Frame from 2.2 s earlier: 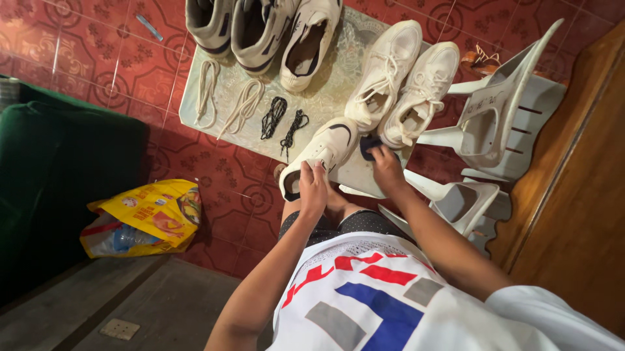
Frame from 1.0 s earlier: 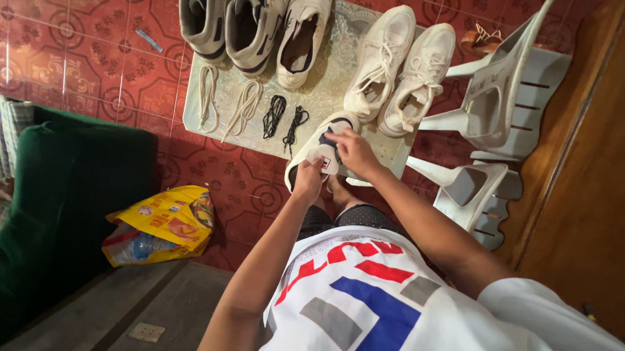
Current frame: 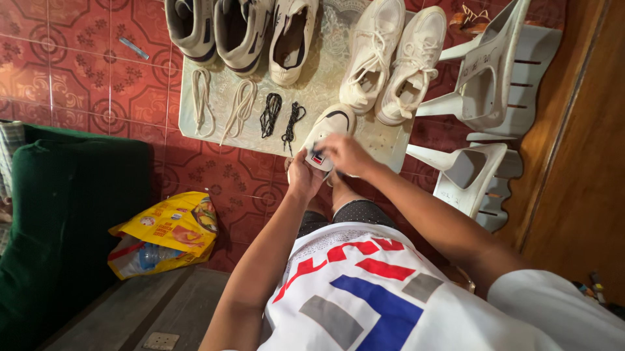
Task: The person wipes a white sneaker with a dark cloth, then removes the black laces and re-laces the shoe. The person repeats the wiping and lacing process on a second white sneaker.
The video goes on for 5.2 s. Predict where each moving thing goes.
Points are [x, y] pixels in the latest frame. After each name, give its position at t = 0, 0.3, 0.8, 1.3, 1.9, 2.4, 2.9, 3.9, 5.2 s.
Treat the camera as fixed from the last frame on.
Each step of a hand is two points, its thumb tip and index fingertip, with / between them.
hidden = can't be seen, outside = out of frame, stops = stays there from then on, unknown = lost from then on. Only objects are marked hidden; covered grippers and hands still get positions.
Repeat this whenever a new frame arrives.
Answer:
dark cloth: [318, 153] [320, 138] [320, 153] [318, 156] [323, 146] [337, 137] [329, 147] [310, 147] [335, 167]
left hand: [304, 148]/[317, 141] [304, 146]/[319, 141] [283, 145]/[324, 144] [286, 137]/[326, 138] [308, 142]/[322, 144] [303, 141]/[319, 134] [301, 143]/[318, 136] [300, 142]/[316, 141] [294, 142]/[317, 133]
right hand: [327, 152]/[320, 146] [323, 139]/[316, 134] [328, 150]/[318, 146] [327, 167]/[314, 159] [331, 154]/[324, 147] [339, 140]/[336, 132] [335, 151]/[327, 145] [319, 155]/[311, 152] [338, 159]/[331, 151]

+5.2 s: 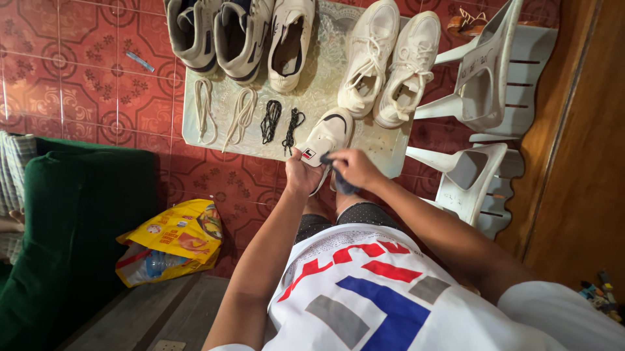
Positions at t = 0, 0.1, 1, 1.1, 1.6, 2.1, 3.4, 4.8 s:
dark cloth: [334, 170] [339, 156] [314, 171] [329, 164] [326, 171] [313, 162] [340, 131] [325, 141]
left hand: [293, 147]/[315, 138] [293, 149]/[314, 139] [293, 147]/[315, 141] [294, 149]/[316, 139] [295, 145]/[314, 136] [300, 140]/[318, 140] [333, 163]/[342, 166] [323, 154]/[319, 152]
right hand: [336, 162]/[329, 155] [341, 151]/[336, 144] [327, 172]/[318, 168] [334, 155]/[327, 150] [325, 154]/[320, 151] [321, 166]/[315, 162] [339, 120]/[333, 118] [331, 148]/[320, 142]

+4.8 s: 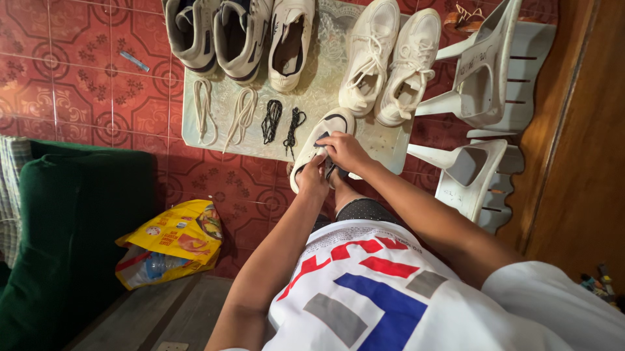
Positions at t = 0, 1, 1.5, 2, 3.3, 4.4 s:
white sneaker with dark toe stripe: [319, 148] [315, 150] [317, 149] [318, 151] [318, 147] [304, 87]
dark cloth: [323, 140] [332, 157] [329, 169] [329, 167] [336, 170] [326, 97]
left hand: [322, 154]/[317, 151] [318, 161]/[306, 163] [312, 160]/[303, 160] [307, 172]/[309, 178] [302, 158]/[309, 154] [295, 91]/[308, 81]
right hand: [329, 147]/[318, 142] [341, 154]/[328, 150] [337, 170]/[322, 167] [338, 167]/[327, 163] [341, 170]/[336, 163] [339, 100]/[318, 93]

